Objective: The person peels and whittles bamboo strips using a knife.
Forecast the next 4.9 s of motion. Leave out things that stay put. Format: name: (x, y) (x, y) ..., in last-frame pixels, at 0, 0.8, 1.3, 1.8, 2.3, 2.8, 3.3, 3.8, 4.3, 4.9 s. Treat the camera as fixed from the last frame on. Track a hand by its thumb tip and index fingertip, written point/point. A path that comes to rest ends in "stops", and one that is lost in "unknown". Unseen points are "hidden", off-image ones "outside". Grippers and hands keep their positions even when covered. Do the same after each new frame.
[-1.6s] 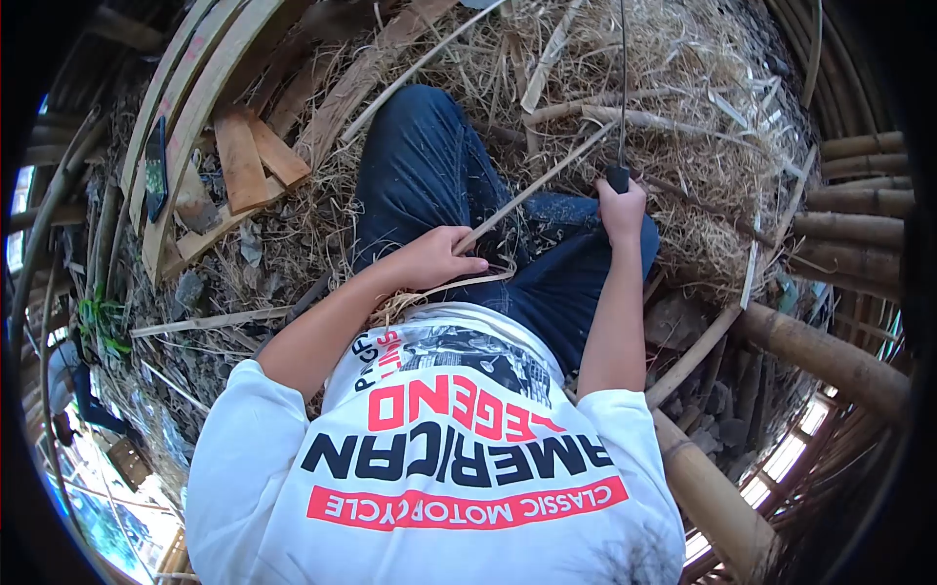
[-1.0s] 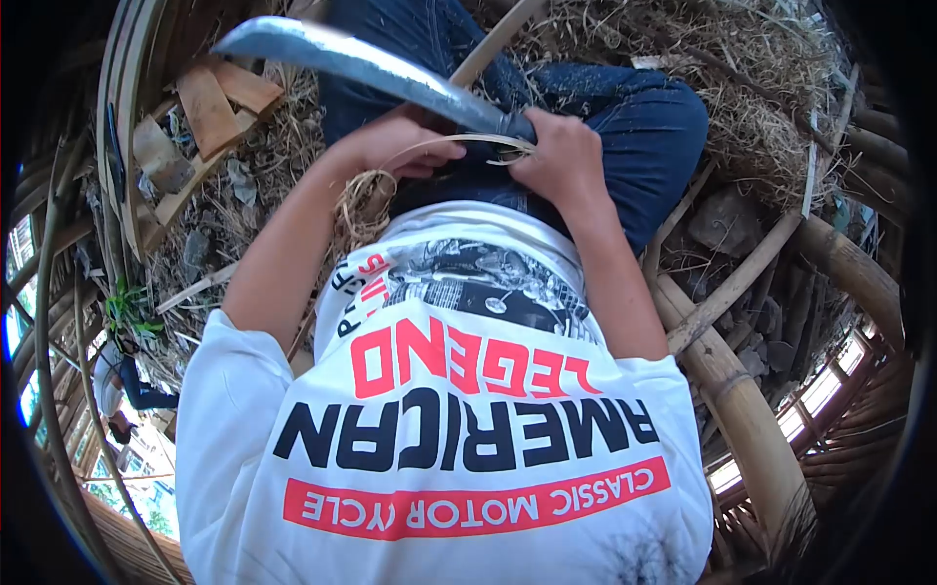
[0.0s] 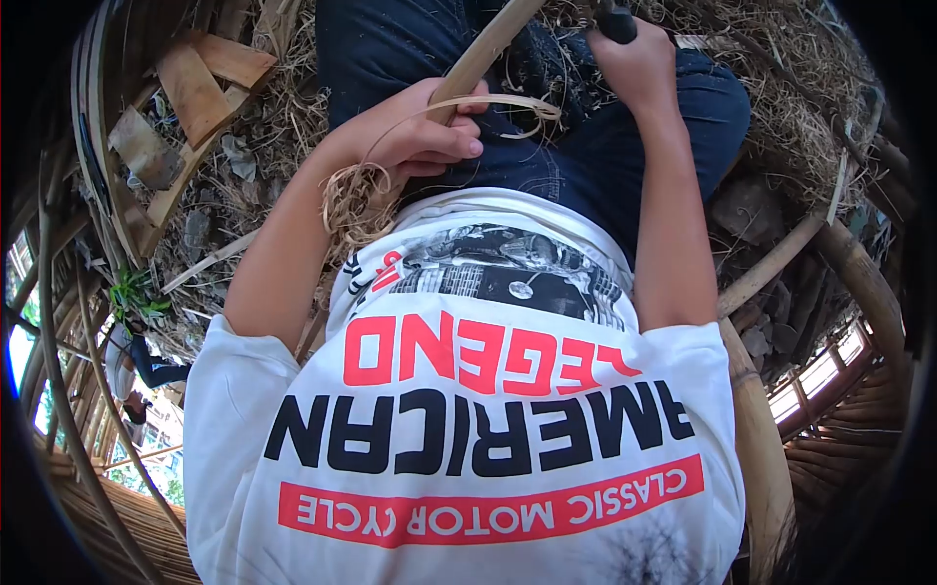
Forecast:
large knife with black handle: (611, 15) (557, 25) (608, 23) (623, 9) (652, 30) (681, 55) (403, 95) (412, 83) (492, 4) (396, 84)
flat bamboo strip: (486, 48) (502, 61) (509, 52) (518, 54) (506, 65) (519, 54) (519, 46) (528, 53) (506, 65) (504, 48)
left hand: (484, 155)/(472, 118) (502, 163)/(485, 122) (491, 173)/(478, 133) (479, 207)/(465, 166) (462, 210)/(453, 168) (502, 155)/(466, 148) (489, 159)/(482, 150) (506, 155)/(497, 132) (486, 178)/(454, 157) (491, 171)/(475, 131)
right hand: (591, 33)/(600, 32) (576, 74)/(586, 62) (608, 43)/(612, 43) (622, 17)/(624, 25) (630, 5)/(633, 14) (634, 50)/(630, 66) (530, 159)/(543, 132) (537, 151)/(551, 134) (564, 86)/(576, 80) (537, 150)/(547, 135)

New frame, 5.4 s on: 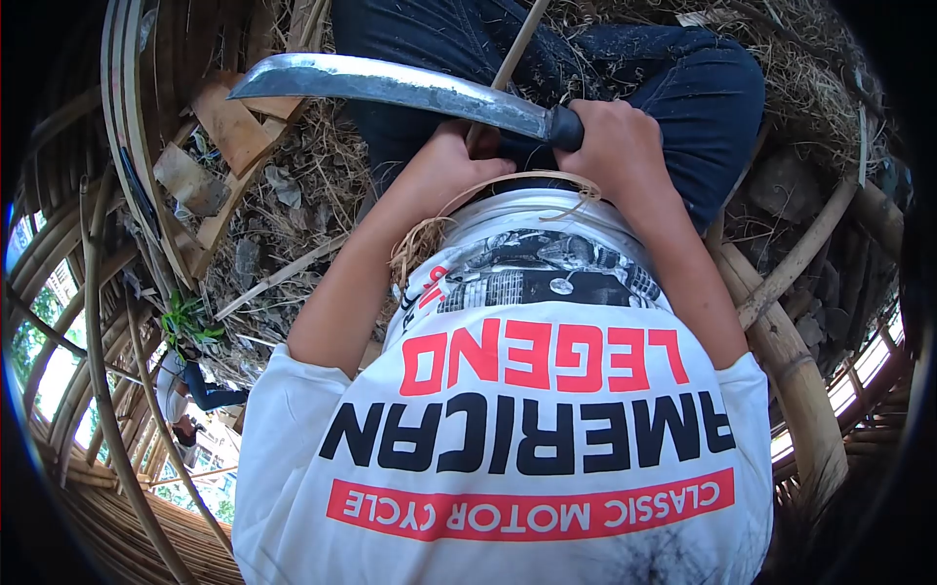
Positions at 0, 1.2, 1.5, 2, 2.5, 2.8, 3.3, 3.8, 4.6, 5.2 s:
large knife with black handle: (432, 91) (600, 9) outside outside outside (416, 62) (421, 102) outside outside (686, 9)
flat bamboo strip: (515, 56) (511, 84) (511, 80) (541, 54) (570, 19) (592, 6) (561, 3) (547, 19) (583, 37) (585, 10)
left hand: (512, 164)/(494, 130) (492, 213)/(472, 189) (487, 218)/(470, 194) (498, 216)/(468, 191) (519, 177)/(488, 165) (528, 153)/(506, 150) (502, 172)/(501, 146) (502, 186)/(482, 157) (499, 201)/(484, 172) (534, 163)/(491, 158)
right hand: (565, 142)/(575, 129) (602, 36)/(612, 30) (607, 29)/(613, 24) (620, 8)/(632, 11) (621, 25)/(622, 47) (549, 144)/(583, 127) (527, 164)/(574, 145) (566, 47)/(609, 69) outside (691, 54)/(655, 85)

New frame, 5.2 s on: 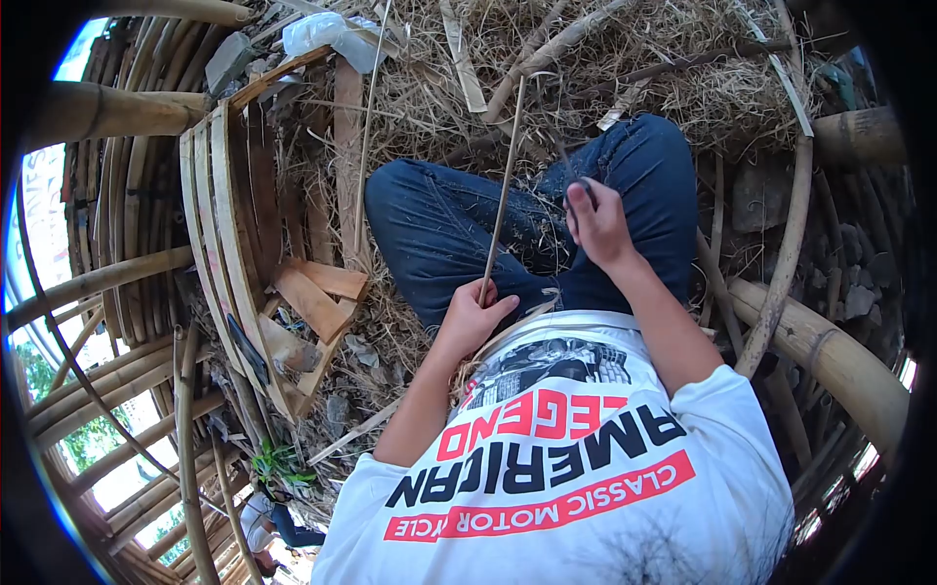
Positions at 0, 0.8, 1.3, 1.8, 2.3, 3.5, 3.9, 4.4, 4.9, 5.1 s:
large knife with black handle: (564, 146) (435, 214) (442, 168) (448, 119) (458, 82) (601, 35) (562, 53) (563, 60) (565, 72) (560, 65)
flat bamboo strip: (505, 190) (499, 183) (494, 194) (494, 199) (493, 210) (493, 162) (450, 195) stops
left hand: (519, 301)/(490, 307) (507, 291)/(491, 290) (499, 299)/(485, 292) (497, 312)/(483, 305) (498, 316)/(483, 310) (495, 268)/(444, 212) unknown
right hand: (573, 184)/(574, 212) (510, 255)/(549, 238) (513, 205)/(549, 194) (514, 164)/(548, 164) (515, 136)/(546, 145) (594, 106)/(593, 138) (569, 111)/(577, 144) (568, 112)/(574, 145) stops

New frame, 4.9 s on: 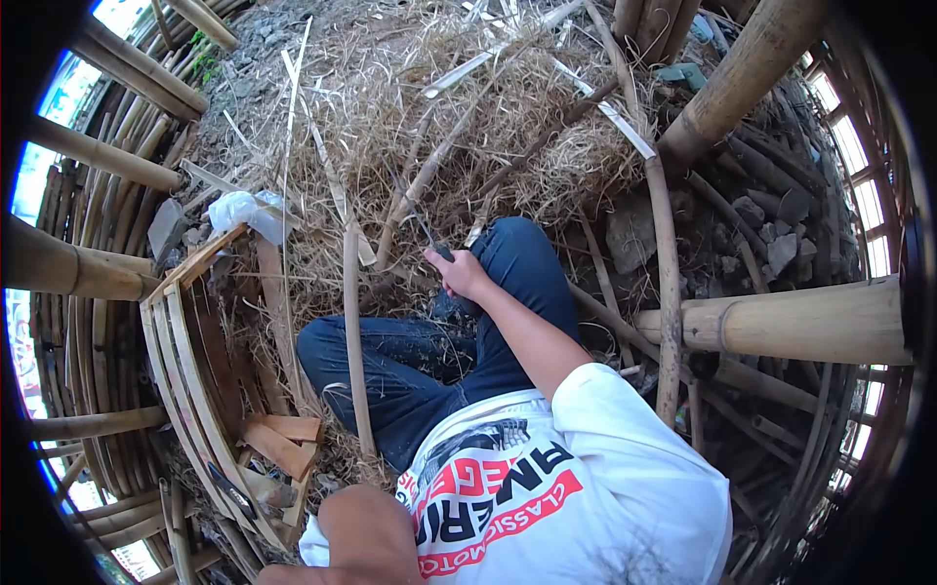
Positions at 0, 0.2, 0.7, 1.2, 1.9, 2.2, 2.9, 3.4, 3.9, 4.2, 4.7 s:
large knife with black handle: (419, 215) (414, 210) (413, 217) (416, 211) (335, 291) (336, 325) (374, 301) (393, 255) (338, 341) (351, 338) (368, 302)
flat bamboo strip: (353, 336) (353, 336) (353, 336) (353, 336) (400, 313) (407, 299) (408, 325) (388, 296) (418, 291) (421, 301) (422, 310)
left hand: outside outside (357, 520)/(338, 506) (323, 426)/(297, 406) (390, 385)/(381, 376) (408, 386)/(402, 382) (408, 396)/(404, 405) (381, 380)/(373, 377) (400, 372)/(393, 373) (403, 371)/(395, 375) (404, 380)/(395, 382)
right hand: (426, 252)/(444, 278) (426, 252)/(442, 277) (424, 255)/(440, 273) (424, 271)/(437, 278) (406, 372)/(413, 362) (435, 370)/(432, 353) (468, 335)/(474, 320) (472, 328)/(479, 316) (432, 367)/(437, 348) (435, 369)/(440, 350) (457, 332)/(464, 319)

